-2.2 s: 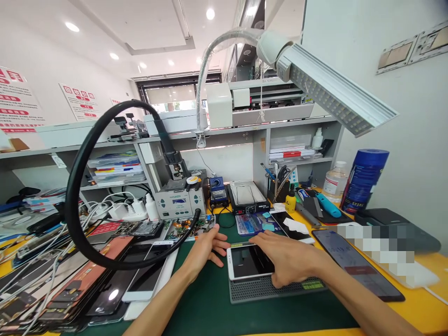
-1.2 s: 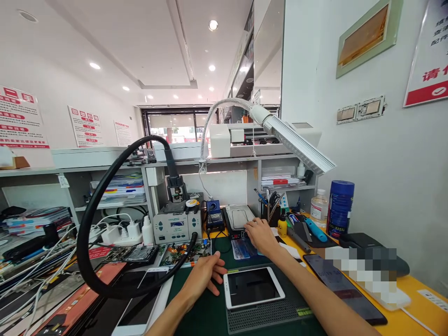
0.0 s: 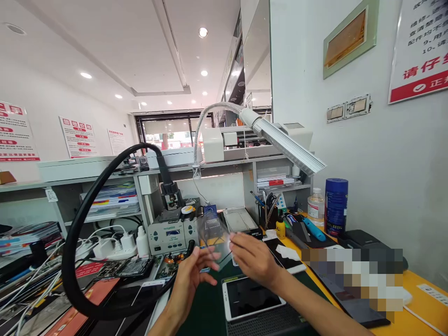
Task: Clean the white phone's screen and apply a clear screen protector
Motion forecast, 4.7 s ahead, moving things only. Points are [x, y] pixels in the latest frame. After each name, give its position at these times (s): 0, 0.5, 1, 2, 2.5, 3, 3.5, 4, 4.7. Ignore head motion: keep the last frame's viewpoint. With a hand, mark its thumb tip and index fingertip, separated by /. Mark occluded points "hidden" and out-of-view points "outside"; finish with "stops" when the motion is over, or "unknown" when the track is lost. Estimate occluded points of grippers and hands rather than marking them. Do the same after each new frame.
clear screen protector: [214, 240] [200, 253] [207, 258] [212, 249] [213, 250] [215, 251] [218, 251] [217, 253] [212, 246]
colorful plastic card: [240, 255] [240, 255] [240, 255] [221, 270] [222, 265] [226, 263] [226, 258] [230, 256] [238, 257]
left hand: [202, 247]/[216, 249] [202, 250]/[205, 249] [211, 252]/[211, 255] [204, 249]/[205, 248] [205, 251]/[207, 249] [212, 258]/[213, 260] [214, 257]/[218, 261] [213, 255]/[218, 260] [207, 249]/[211, 252]
right hand: [237, 253]/[226, 249] [245, 240]/[238, 243] [240, 243]/[236, 242] [226, 249]/[227, 260] [232, 243]/[234, 255] [235, 238]/[239, 249] [230, 253]/[231, 257] [225, 257]/[223, 260] [238, 244]/[235, 231]

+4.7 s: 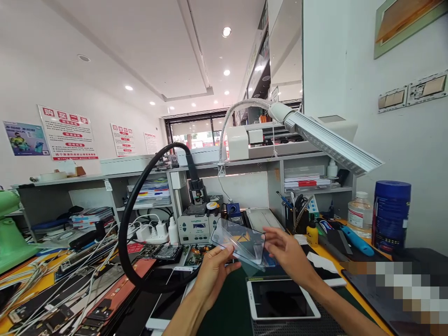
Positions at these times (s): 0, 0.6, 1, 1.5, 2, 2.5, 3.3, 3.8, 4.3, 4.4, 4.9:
clear screen protector: [239, 242] [243, 246] [242, 248] [244, 249] [244, 248] [246, 244] [261, 215] [262, 214] [263, 215] [263, 215] [259, 234]
clear backing film: hidden [227, 238] [228, 240] [229, 242] [229, 241] [235, 257] [207, 233] [202, 256] [198, 262] [193, 261] [204, 263]
left hand: [233, 245]/[236, 249] [235, 245]/[237, 248] [236, 246]/[239, 253] [236, 247]/[239, 259] [236, 248]/[240, 257] [227, 246]/[237, 248] [191, 236]/[197, 236] [188, 247]/[190, 253] [185, 253]/[183, 271] [179, 251]/[180, 266] [198, 253]/[199, 256]
right hand: [265, 245]/[260, 231] [258, 264]/[253, 232] [257, 267]/[250, 235] [257, 266]/[250, 236] [258, 265]/[250, 237] [260, 260]/[253, 233] [268, 239]/[272, 216] [269, 239]/[272, 216] [269, 240]/[273, 216] [269, 240]/[272, 216] [274, 254]/[266, 221]

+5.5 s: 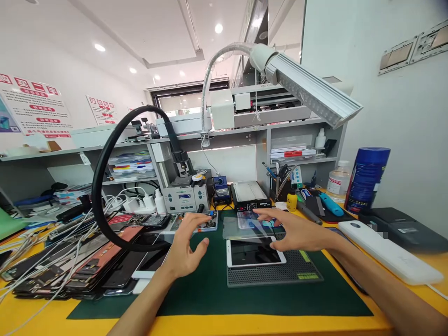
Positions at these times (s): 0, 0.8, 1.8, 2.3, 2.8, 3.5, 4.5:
clear screen protector: [249, 228] [253, 246] stops
left hand: [206, 236]/[213, 221] [227, 266]/[232, 231] [232, 264]/[233, 230] [231, 265]/[232, 232] [229, 266]/[235, 237] [229, 265]/[234, 244] [216, 259]/[228, 254]
right hand: [273, 245]/[254, 209] [284, 261]/[257, 224] [278, 260]/[262, 226] [278, 259]/[261, 227] stops

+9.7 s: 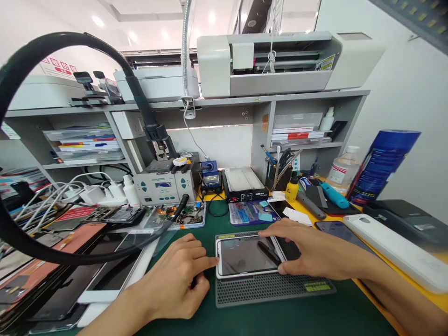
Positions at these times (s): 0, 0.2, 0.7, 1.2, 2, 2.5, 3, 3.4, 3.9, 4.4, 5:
left hand: [200, 276]/[222, 269] [200, 276]/[223, 270] [200, 276]/[223, 270] [200, 274]/[222, 265] [200, 277]/[223, 267] [203, 275]/[222, 270] [204, 275]/[222, 270] [206, 273]/[222, 273] [205, 274]/[222, 272] [205, 267]/[222, 255] [219, 274]/[225, 232]
right hand: [282, 273]/[262, 234] [282, 272]/[262, 235] [282, 272]/[261, 237] [283, 272]/[261, 237] [282, 271]/[262, 236] [286, 275]/[263, 234] [288, 275]/[264, 231] [283, 237]/[268, 217] [287, 228]/[269, 214] [286, 224]/[270, 213] [278, 228]/[265, 219]

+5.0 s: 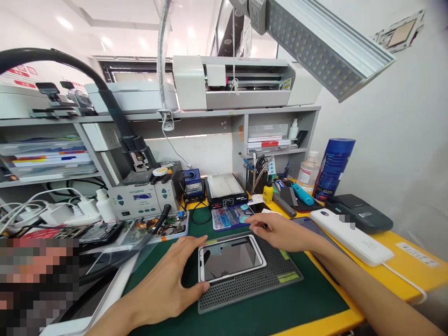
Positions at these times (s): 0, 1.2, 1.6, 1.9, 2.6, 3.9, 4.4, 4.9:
right hand: [254, 228]/[244, 222] [250, 236]/[245, 236] [253, 247]/[243, 235] [258, 263]/[248, 239] [261, 279]/[260, 246] [240, 238]/[263, 240] [239, 248]/[262, 240] [247, 273]/[245, 244]

